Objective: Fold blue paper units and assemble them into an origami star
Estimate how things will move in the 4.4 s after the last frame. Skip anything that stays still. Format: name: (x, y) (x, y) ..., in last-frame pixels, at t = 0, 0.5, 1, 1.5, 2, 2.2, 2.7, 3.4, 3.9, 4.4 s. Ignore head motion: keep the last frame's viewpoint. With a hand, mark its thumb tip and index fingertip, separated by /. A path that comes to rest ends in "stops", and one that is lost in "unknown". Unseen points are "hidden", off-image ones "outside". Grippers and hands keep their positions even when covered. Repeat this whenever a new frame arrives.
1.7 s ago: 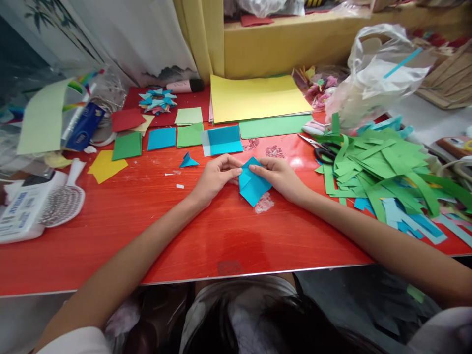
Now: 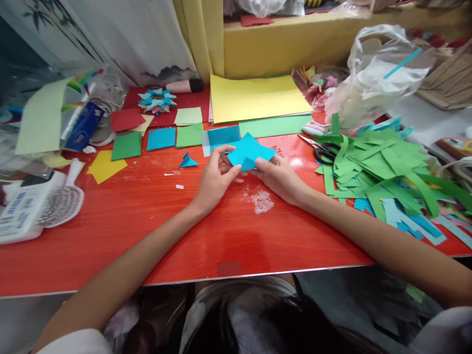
left hand: (244, 167)/(237, 150) (244, 173)/(248, 172) (242, 164)/(243, 165) (244, 167)/(243, 167) (244, 169)/(241, 162) (243, 170)/(242, 162) (245, 171)/(243, 164) (245, 168)/(244, 164) (245, 170)/(242, 165) (239, 165)/(236, 157)
right hand: (258, 155)/(247, 154) (255, 161)/(250, 165) (249, 168)/(252, 170) (247, 171)/(250, 174) (247, 172)/(248, 173) (245, 175)/(244, 178) (241, 175)/(244, 187) (244, 177)/(246, 184) (244, 182)/(248, 184) (244, 172)/(246, 174)

